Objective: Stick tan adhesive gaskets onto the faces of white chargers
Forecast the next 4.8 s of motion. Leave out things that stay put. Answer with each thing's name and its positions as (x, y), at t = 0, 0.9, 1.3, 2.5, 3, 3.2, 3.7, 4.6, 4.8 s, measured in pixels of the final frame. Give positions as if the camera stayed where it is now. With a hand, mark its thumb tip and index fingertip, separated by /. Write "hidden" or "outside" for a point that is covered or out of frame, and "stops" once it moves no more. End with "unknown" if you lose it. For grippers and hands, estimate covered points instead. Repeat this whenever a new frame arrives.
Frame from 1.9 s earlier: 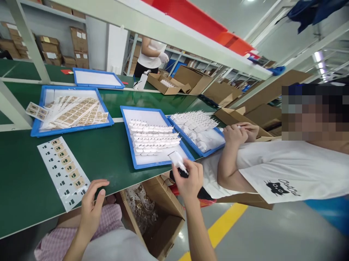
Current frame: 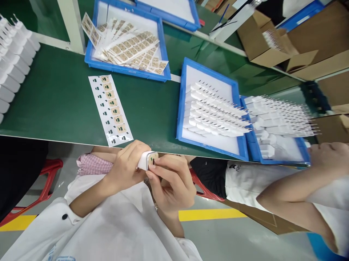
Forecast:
white USB charger: (147, 160) (145, 156) (170, 161) (329, 134) hidden hidden hidden hidden hidden
tan adhesive gasket: (153, 159) (167, 162) hidden hidden hidden hidden hidden hidden hidden
white USB charger: hidden hidden hidden hidden (219, 133) (228, 133) (162, 166) (160, 180) (161, 181)
tan adhesive gasket: hidden hidden hidden hidden hidden hidden (164, 165) (162, 181) (164, 181)
left hand: (151, 159)/(152, 157) (154, 157)/(152, 151) (172, 166)/(171, 152) (165, 135)/(162, 137) (164, 143)/(162, 145) (168, 150)/(165, 153) (184, 180)/(173, 164) (165, 176)/(170, 177) (168, 177)/(170, 177)
right hand: (151, 166)/(148, 169) (160, 164)/(162, 168) (167, 167)/(178, 158) (322, 118)/(343, 114) (218, 133)/(219, 133) (228, 135)/(228, 137) (159, 200)/(163, 185) (169, 181)/(166, 177) (169, 181)/(169, 183)

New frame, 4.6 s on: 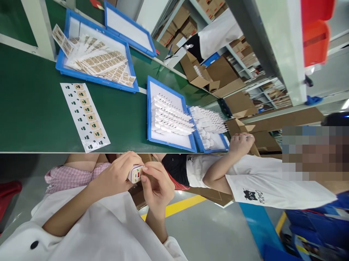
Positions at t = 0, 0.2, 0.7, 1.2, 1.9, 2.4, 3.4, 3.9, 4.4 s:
white USB charger: (136, 174) (137, 174) (137, 171) (138, 173) (140, 184) (138, 182) (135, 176) (136, 180) (136, 184)
tan adhesive gasket: (137, 174) (138, 174) (139, 171) (139, 173) (141, 185) (139, 183) (137, 176) (137, 182) (137, 185)
left hand: (140, 170)/(143, 170) (142, 170)/(143, 169) (136, 164)/(143, 166) (140, 165)/(143, 165) (145, 178)/(147, 176) (144, 176)/(145, 176) (140, 171)/(143, 168) (143, 176)/(143, 173) (142, 174)/(138, 178)
right hand: (143, 173)/(140, 169) (143, 173)/(142, 174) (146, 165)/(143, 167) (146, 166)/(147, 166) (145, 176)/(147, 178) (145, 174)/(146, 178) (142, 171)/(140, 171) (142, 171)/(144, 168) (141, 174)/(141, 172)

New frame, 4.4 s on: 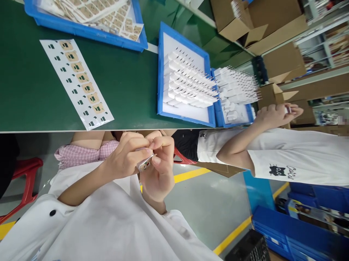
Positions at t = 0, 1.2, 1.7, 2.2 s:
left hand: (151, 152)/(147, 157) (153, 154)/(145, 159) (153, 154)/(148, 149) (150, 153)/(148, 154)

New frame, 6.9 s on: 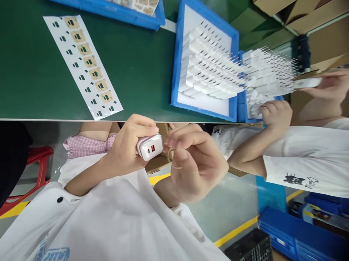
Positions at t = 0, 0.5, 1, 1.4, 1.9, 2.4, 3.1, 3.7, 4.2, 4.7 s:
white USB charger: (150, 147) (151, 150) (150, 150) (151, 157) (148, 144) (152, 136) (250, 109) hidden hidden hidden
tan adhesive gasket: (172, 156) (164, 152) (157, 148) (160, 155) (175, 136) hidden hidden hidden hidden hidden
left hand: (171, 155)/(162, 132) (179, 160)/(165, 141) (176, 157)/(164, 139) (168, 154)/(158, 146) (173, 154)/(159, 132) (171, 148)/(161, 127) (167, 128)/(166, 107) (100, 119)/(105, 115) (100, 105)/(97, 82) (102, 110)/(101, 87)

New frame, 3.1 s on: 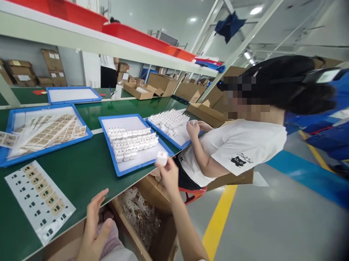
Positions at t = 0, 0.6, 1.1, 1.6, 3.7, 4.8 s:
white USB charger: hidden hidden hidden hidden outside (59, 239)
tan adhesive gasket: (58, 207) (58, 207) hidden hidden hidden (83, 206)
left hand: (106, 214)/(103, 193) (48, 241)/(55, 231) (54, 219)/(52, 197) (59, 221)/(56, 198) outside (70, 252)/(57, 227)

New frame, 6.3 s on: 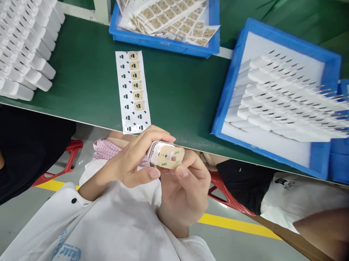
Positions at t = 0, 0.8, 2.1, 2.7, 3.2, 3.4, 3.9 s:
white USB charger: (159, 154) (159, 153) (159, 147) (156, 139) (161, 194) (151, 236) outside
tan adhesive gasket: (170, 156) (164, 154) (160, 148) (157, 140) (162, 195) (150, 237) outside
left hand: (165, 178)/(180, 144) (168, 173)/(178, 146) (164, 157)/(169, 139) (148, 142)/(165, 133) (133, 233)/(168, 177) outside/(163, 215) outside/(159, 260)
right hand: (179, 162)/(176, 175) (172, 160)/(172, 173) (165, 151)/(170, 165) (165, 138)/(165, 152) (164, 190)/(168, 191) (157, 233)/(163, 218) unknown

